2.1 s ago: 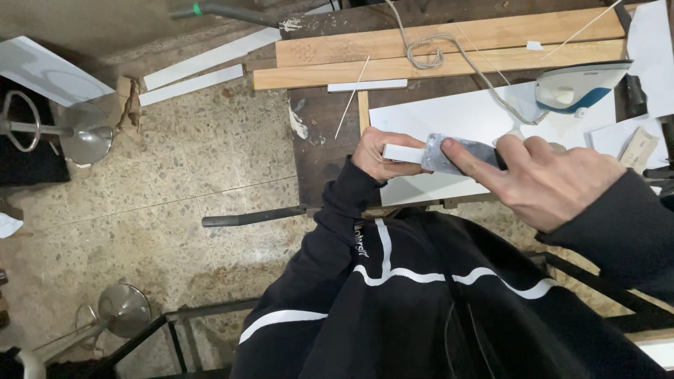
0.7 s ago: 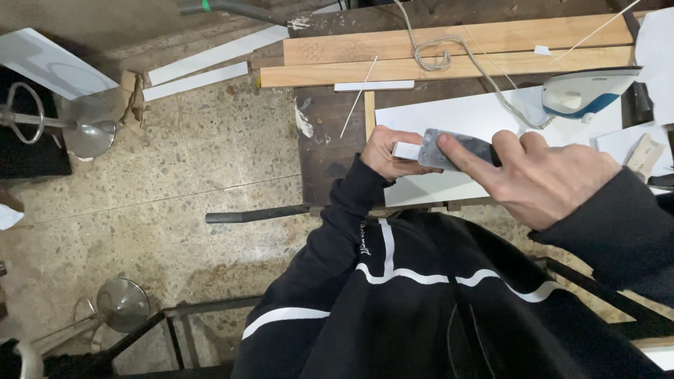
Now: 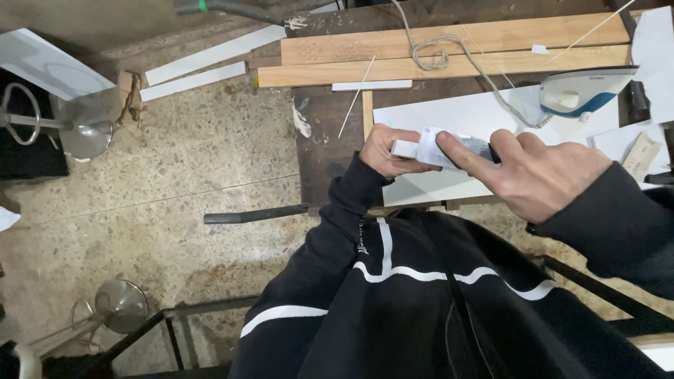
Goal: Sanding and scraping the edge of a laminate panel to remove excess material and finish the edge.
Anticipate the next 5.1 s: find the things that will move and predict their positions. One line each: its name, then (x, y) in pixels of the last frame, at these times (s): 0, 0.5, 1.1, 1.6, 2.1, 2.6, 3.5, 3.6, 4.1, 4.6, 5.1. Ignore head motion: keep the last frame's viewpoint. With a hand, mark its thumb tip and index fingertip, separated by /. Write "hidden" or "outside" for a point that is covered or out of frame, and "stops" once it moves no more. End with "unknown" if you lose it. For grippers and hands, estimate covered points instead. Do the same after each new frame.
white laminate panel: (409, 149) (409, 151) (473, 166) (519, 176) (533, 187) (529, 192) (519, 193) stops
metal scraper with black handle: (461, 152) (459, 152) (502, 96) outside outside (653, 213) (652, 208) (646, 208) (672, 215) (650, 218) (647, 217)
left hand: (433, 168)/(436, 147) (435, 170)/(438, 147) (434, 171)/(439, 153) (434, 170)/(444, 149) (448, 181)/(454, 159) (454, 185)/(457, 164) (450, 188)/(455, 167) (451, 187)/(456, 167) (452, 180)/(457, 165) stops
right hand: (507, 170)/(446, 137) (501, 168)/(446, 142) (535, 131)/(513, 78) outside outside outside/(653, 196) outside/(659, 195) outside/(654, 194) outside (659, 249)/(617, 188) (653, 247)/(614, 191)

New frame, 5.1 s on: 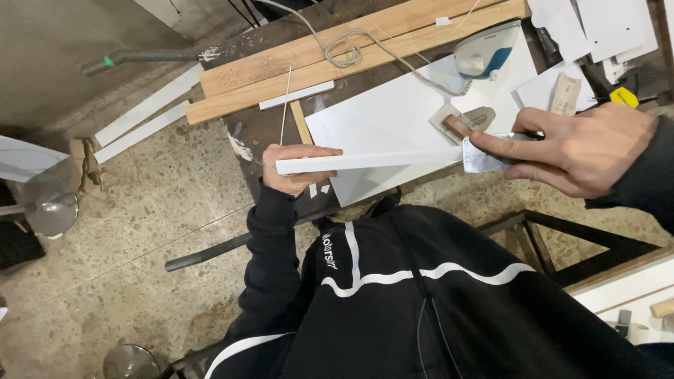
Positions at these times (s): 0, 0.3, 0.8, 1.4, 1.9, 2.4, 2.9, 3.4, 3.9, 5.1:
white laminate panel: (392, 159) (391, 159) (390, 159) (392, 159) (391, 159) (390, 159) (388, 160) (387, 159) (384, 157) (371, 158)
metal scraper with black handle: (502, 153) (499, 147) (500, 150) (494, 149) (484, 147) (462, 147) (466, 145) (467, 146) (454, 146) (428, 150)
right hand: (516, 179)/(471, 137) (510, 176)/(474, 135) (512, 177)/(475, 137) (501, 178)/(461, 135) (492, 178)/(453, 133) (479, 176)/(436, 133) (477, 175)/(436, 131) (477, 177)/(429, 131) (467, 176)/(421, 133) (437, 181)/(392, 140)

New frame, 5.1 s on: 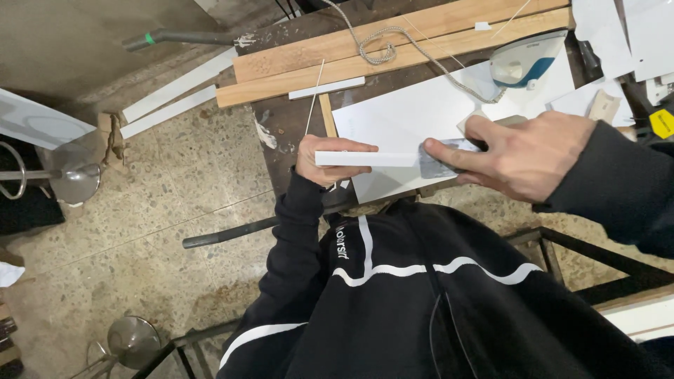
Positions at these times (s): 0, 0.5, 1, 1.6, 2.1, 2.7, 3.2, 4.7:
white laminate panel: (398, 159) (388, 158) (383, 157) (380, 157) (384, 159) (385, 157) (347, 156) (444, 163)
metal scraper with black handle: (459, 157) (445, 156) (437, 153) (433, 152) (438, 156) (438, 151) (383, 147) outside
right hand: (465, 189)/(423, 142) (454, 187)/(408, 140) (438, 187)/(398, 141) (440, 181)/(401, 136) (439, 185)/(400, 138) (439, 183)/(400, 135) (397, 180)/(356, 134) (663, 183)/outside

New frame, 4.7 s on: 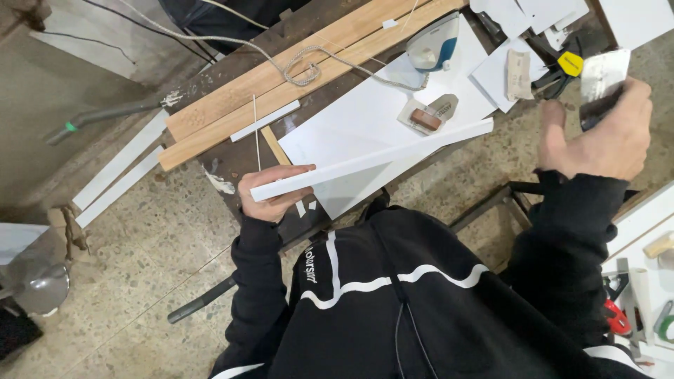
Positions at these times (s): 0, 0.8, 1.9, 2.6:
white laminate panel: (377, 160) (373, 160) (398, 147) (405, 148)
metal scraper with black handle: (601, 97) (517, 123) (524, 113) (528, 113)
left hand: (310, 189)/(306, 171) (295, 217)/(231, 182) (479, 117)/(462, 121) (425, 132)/(406, 134)
right hand: (562, 119)/(602, 104) (484, 119)/(480, 116) (487, 118)/(480, 114) (492, 119)/(484, 114)

